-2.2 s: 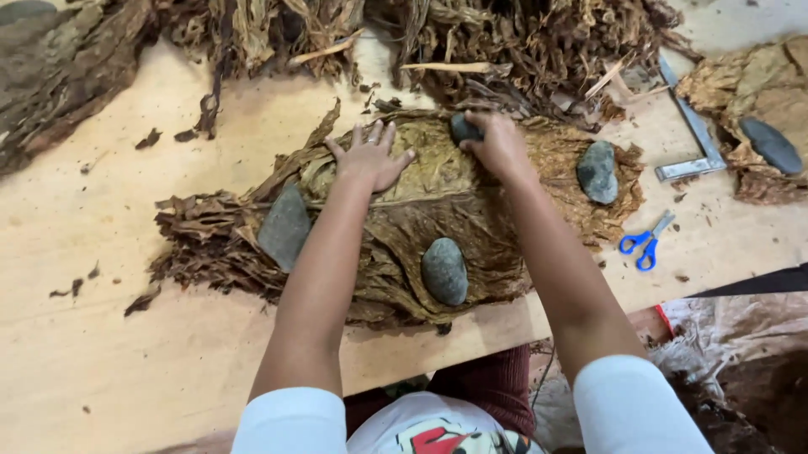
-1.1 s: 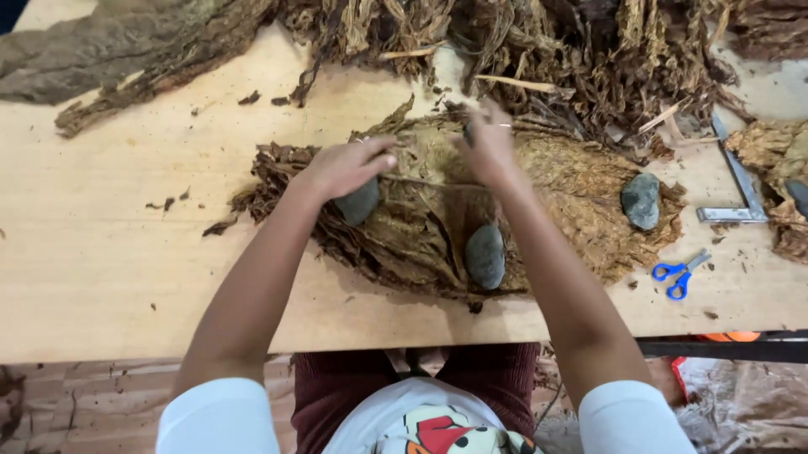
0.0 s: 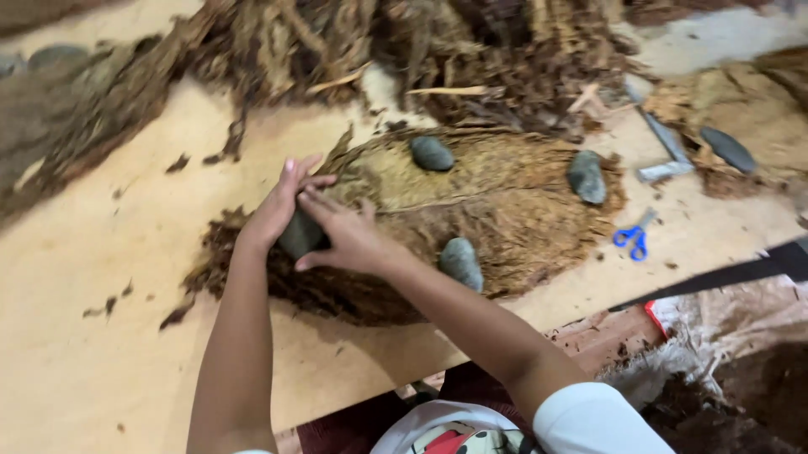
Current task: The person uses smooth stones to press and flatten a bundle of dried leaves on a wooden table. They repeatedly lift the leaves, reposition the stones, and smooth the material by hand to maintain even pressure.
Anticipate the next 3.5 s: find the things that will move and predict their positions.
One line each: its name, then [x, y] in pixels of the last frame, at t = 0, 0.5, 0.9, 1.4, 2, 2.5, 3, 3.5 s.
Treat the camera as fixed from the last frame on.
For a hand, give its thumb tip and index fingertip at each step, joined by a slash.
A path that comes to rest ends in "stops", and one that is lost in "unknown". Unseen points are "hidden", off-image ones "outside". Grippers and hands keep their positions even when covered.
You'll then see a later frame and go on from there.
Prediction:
left hand: [293, 160]/[324, 155] [336, 187]/[342, 174] [410, 239]/[411, 207] [426, 230]/[399, 177] [426, 257]/[404, 177] [424, 250]/[400, 174] stops
right hand: [291, 271]/[300, 195] [327, 333]/[335, 253] [393, 325]/[378, 276] [456, 275]/[445, 235] [524, 65]/[557, 37] [523, 45]/[555, 21] [539, 9]/[539, 14] outside

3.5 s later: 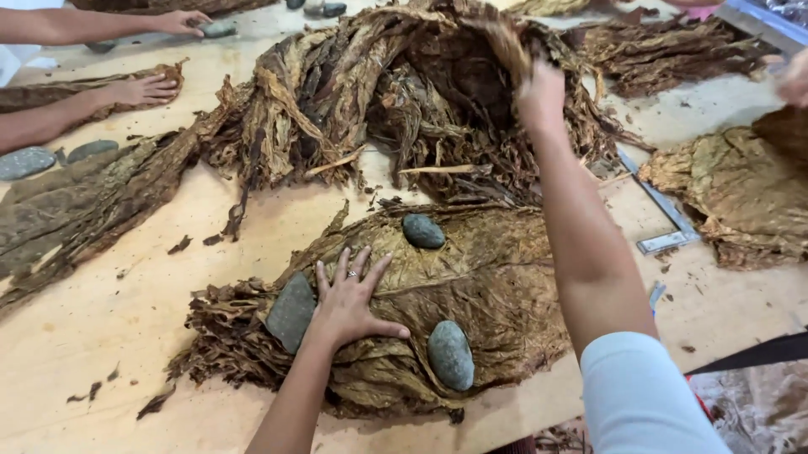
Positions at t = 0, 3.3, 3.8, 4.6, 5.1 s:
long dried brown leaf: [502, 42] [444, 212] [444, 212] [405, 252] [352, 313]
right hand: [527, 81]/[513, 85] outside [460, 353]/[456, 326] [453, 357]/[452, 333] [497, 366]/[497, 338]

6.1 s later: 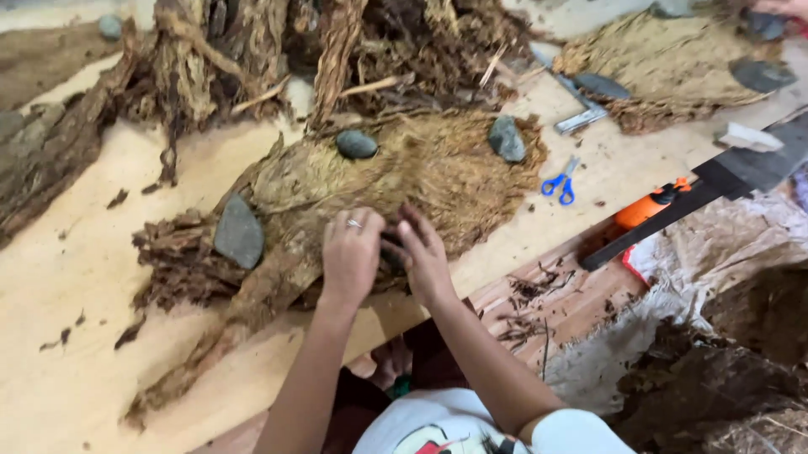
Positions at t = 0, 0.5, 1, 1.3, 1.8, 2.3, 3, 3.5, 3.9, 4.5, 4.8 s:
long dried brown leaf: [303, 259] [297, 260] [301, 249] [303, 250] [301, 247] [301, 243] [302, 247] [305, 245] [302, 247] [319, 244] [313, 248]
left hand: [378, 230]/[378, 230] [378, 212]/[372, 185] [404, 205]/[392, 183] [407, 204]/[399, 187] [387, 168]/[394, 175] [416, 176]/[413, 169] [425, 200]/[420, 189] [436, 200]/[444, 191] [432, 199]/[432, 181] [324, 266]/[309, 244] [333, 285]/[334, 276]
right hand: [402, 224]/[402, 206] [400, 229]/[410, 224] [402, 228]/[407, 217] [423, 197]/[432, 182] [440, 190]/[443, 187] [445, 199]/[450, 191] [451, 188]/[452, 186] [442, 196]/[461, 189] [480, 172]/[475, 176] [439, 188]/[449, 171] [371, 252]/[365, 234]

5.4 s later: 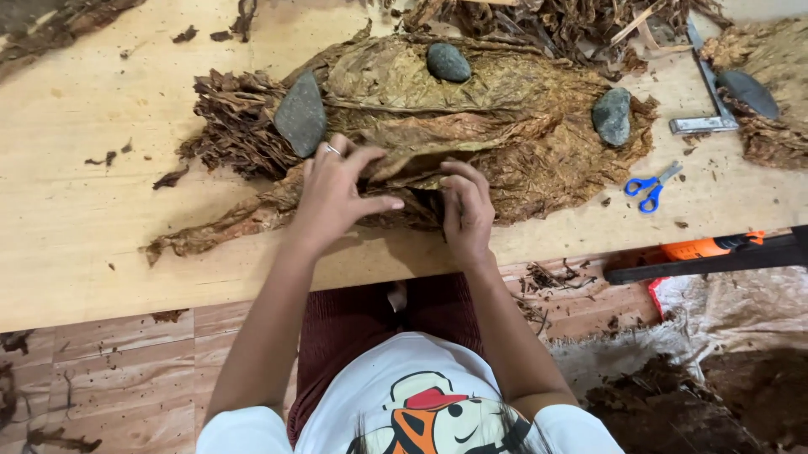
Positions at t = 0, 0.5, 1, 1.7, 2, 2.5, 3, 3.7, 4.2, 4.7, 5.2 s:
long dried brown leaf: [372, 158] [369, 147] [413, 139] [450, 131] [472, 128] [465, 124] [475, 101] [479, 95] [468, 109] [472, 104] [464, 103]
left hand: [398, 212]/[381, 161] [328, 78]/[342, 71] [409, 74]/[435, 52] [536, 44]/[540, 39] [562, 76]/[577, 54] [430, 123]/[429, 95] [443, 37]/[442, 28] [459, 48]/[464, 25] [441, 32]/[457, 17] [376, 116]/[366, 115] [345, 51]/[355, 54]
right hand: [445, 184]/[441, 183] [429, 203]/[437, 176] [485, 192]/[490, 162] [531, 177]/[541, 165] [573, 160]/[570, 159] [527, 161]/[526, 154] [567, 177]/[564, 169] [463, 150]/[447, 143] [447, 185]/[460, 149] [405, 174]/[416, 136] [399, 189]/[393, 179]

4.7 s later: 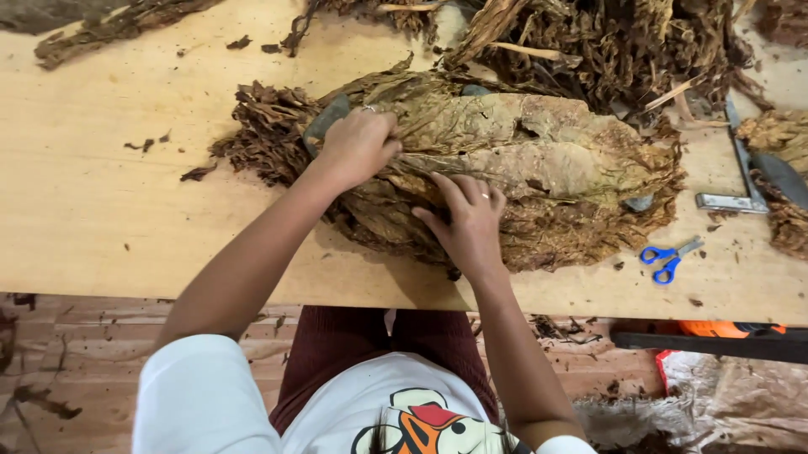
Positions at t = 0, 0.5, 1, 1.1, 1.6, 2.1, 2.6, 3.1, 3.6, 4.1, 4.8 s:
flat triangular gray stone: [326, 124] [326, 124] [326, 124] [326, 124] [323, 130] [311, 96] [310, 97] [316, 121] [309, 129] stops
long dried brown leaf: [492, 151] [486, 149] [489, 149] [483, 155] [486, 161] [487, 163] [478, 155] [475, 148] [464, 145] stops
left hand: [397, 149]/[387, 146] [378, 84]/[387, 88] [352, 150]/[361, 140] [358, 188]/[363, 157] [362, 194]/[358, 172] [358, 190]/[343, 148] [302, 153]/[282, 106] [297, 162]/[270, 105] [297, 174]/[270, 126] [307, 178]/[285, 97] [382, 202]/[389, 167]
right hand: [415, 210]/[431, 176] [407, 223]/[402, 213] [422, 199]/[416, 196] [396, 218]/[401, 204] [319, 121]/[344, 112] [299, 80]/[330, 61] [302, 55]/[322, 55] [301, 97]/[318, 76] [300, 124]/[304, 91] [289, 128]/[289, 99] [452, 204]/[467, 167]

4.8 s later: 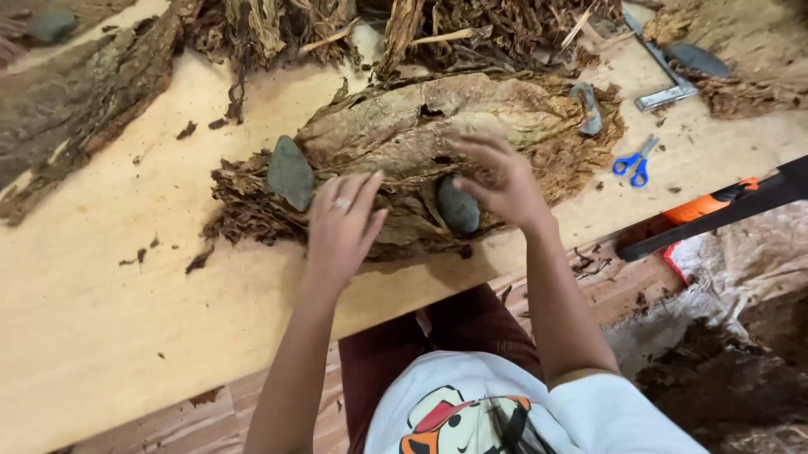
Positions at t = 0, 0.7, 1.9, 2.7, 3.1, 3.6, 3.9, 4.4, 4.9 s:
small dark oval stone: [420, 92] [420, 92] [420, 92] [420, 92] [420, 92] [420, 92] [420, 92] [416, 93] outside
smooth gray oval stone: [458, 204] [458, 204] [457, 205] [449, 187] [457, 194] [455, 186] stops
long dried brown leaf: [436, 130] [447, 131] [446, 135] [449, 136] [458, 138] [456, 135] [447, 144] [443, 159] [444, 167]
left hand: [387, 210]/[381, 176] [409, 198]/[405, 178] [441, 194]/[446, 190] [448, 250]/[454, 231] [428, 239]/[400, 195] [405, 110]/[392, 115] [422, 125]/[416, 118] [428, 149]/[422, 142] [447, 145]/[429, 136]
right hand: [449, 186]/[449, 149] [473, 166]/[471, 164] [443, 226]/[468, 189] [434, 206]/[459, 162] [447, 200]/[476, 151] [409, 192]/[416, 136] [469, 90]/[472, 102] [411, 111]/[428, 96] outside

